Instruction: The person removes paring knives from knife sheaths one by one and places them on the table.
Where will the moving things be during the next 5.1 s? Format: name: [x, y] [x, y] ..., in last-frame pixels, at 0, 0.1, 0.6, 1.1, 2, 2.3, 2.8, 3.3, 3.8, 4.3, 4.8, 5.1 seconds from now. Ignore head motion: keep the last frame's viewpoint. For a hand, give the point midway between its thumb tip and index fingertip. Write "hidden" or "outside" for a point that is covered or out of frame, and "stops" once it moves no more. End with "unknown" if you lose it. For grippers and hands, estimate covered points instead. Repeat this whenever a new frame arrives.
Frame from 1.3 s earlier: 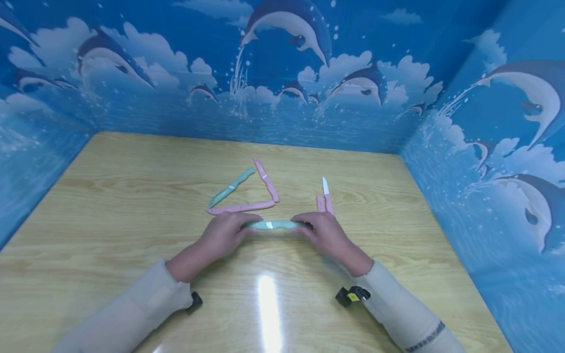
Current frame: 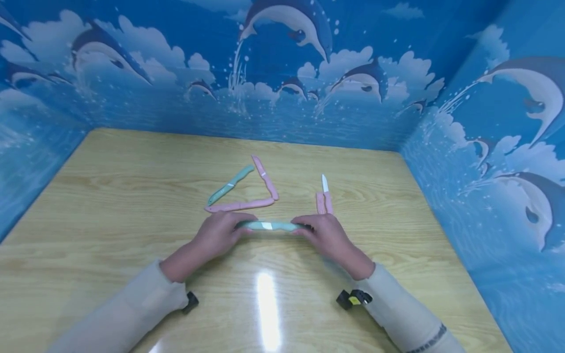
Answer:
green-handled paring knife: [279, 227] [279, 225] [280, 225] [280, 225] [281, 226] [281, 225] [282, 226] [291, 224] [292, 224] stops
green knife sheath: [252, 225] [251, 225] [250, 225] [250, 225] [249, 226] [248, 225] [246, 225] [235, 222] [234, 221] stops
right hand: [291, 228] [291, 228] [292, 226] [294, 227] [295, 228] [295, 228] [296, 228] [305, 227] [307, 228] stops

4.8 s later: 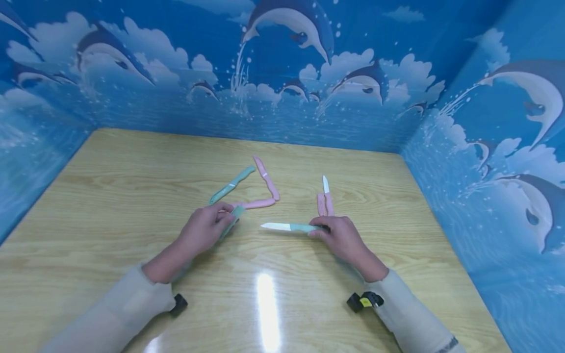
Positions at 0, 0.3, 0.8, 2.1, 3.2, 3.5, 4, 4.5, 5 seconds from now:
green-handled paring knife: [294, 227] [294, 228] [295, 223] [308, 214] [310, 211] [312, 209] [311, 205] [313, 202] [318, 197]
green knife sheath: [233, 219] [232, 222] [232, 222] [232, 225] [235, 224] [239, 223] [256, 217] [275, 212] [288, 206]
left hand: [233, 216] [231, 214] [232, 217] [233, 220] [235, 219] [240, 220] [257, 213] [276, 207] [288, 201]
right hand: [308, 231] [308, 231] [309, 229] [305, 230] [307, 228] [307, 226] [307, 221] [310, 216] [316, 210]

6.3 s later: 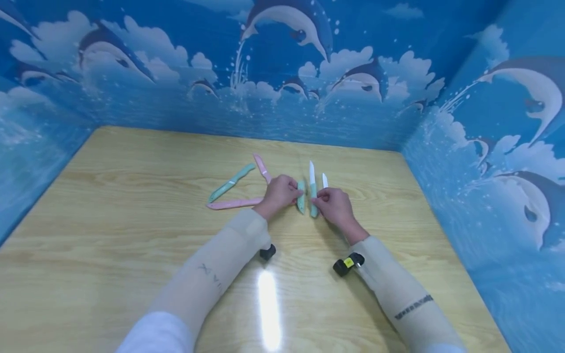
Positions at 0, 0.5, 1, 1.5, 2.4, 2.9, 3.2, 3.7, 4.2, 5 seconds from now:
left hand: [299, 192] [299, 197] [298, 198] [298, 198] [295, 188] [274, 188] [256, 192] [234, 201] [231, 205] [230, 209]
right hand: [313, 198] [310, 196] [307, 196] [307, 199] [308, 197] [300, 205] [296, 210] [283, 210] [267, 206] [254, 202]

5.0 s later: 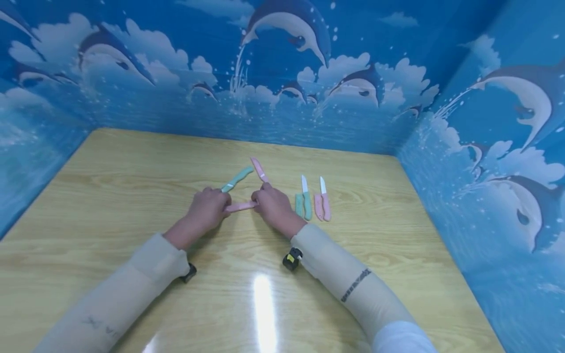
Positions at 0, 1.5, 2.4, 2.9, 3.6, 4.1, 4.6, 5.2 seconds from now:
pink-handled paring knife: [247, 205] [272, 212] [277, 221] [276, 220] [274, 221] [277, 223] [273, 221] [273, 216]
pink knife sheath: [230, 208] [256, 210] [266, 215] [262, 213] [259, 216] [264, 216] [263, 213] [265, 212]
left hand: [229, 211] [250, 215] [253, 223] stops
right hand: [252, 205] [278, 215] [284, 225] [285, 223] [285, 224] [288, 223] [284, 222] [275, 216]

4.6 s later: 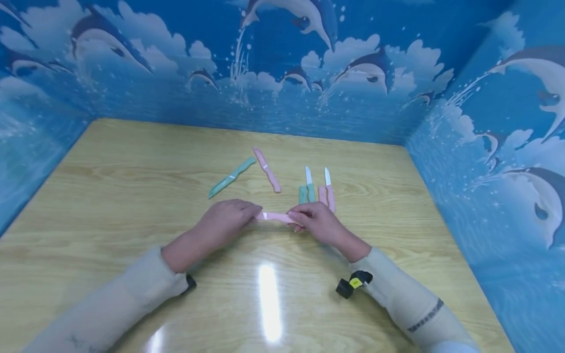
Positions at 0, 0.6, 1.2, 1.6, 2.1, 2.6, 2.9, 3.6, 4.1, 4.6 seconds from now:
pink-handled paring knife: [275, 217] [273, 212] [274, 213] [274, 210] [275, 207] [276, 208] [278, 209] [281, 209] [285, 210] [293, 204]
pink knife sheath: [260, 216] [258, 214] [259, 216] [260, 212] [258, 208] [256, 210] [255, 210] [253, 209] [252, 211] [247, 207]
right hand: [287, 216] [278, 211] [279, 213] [281, 211] [282, 209] [283, 210] [285, 211] [290, 212] [293, 212] [299, 209]

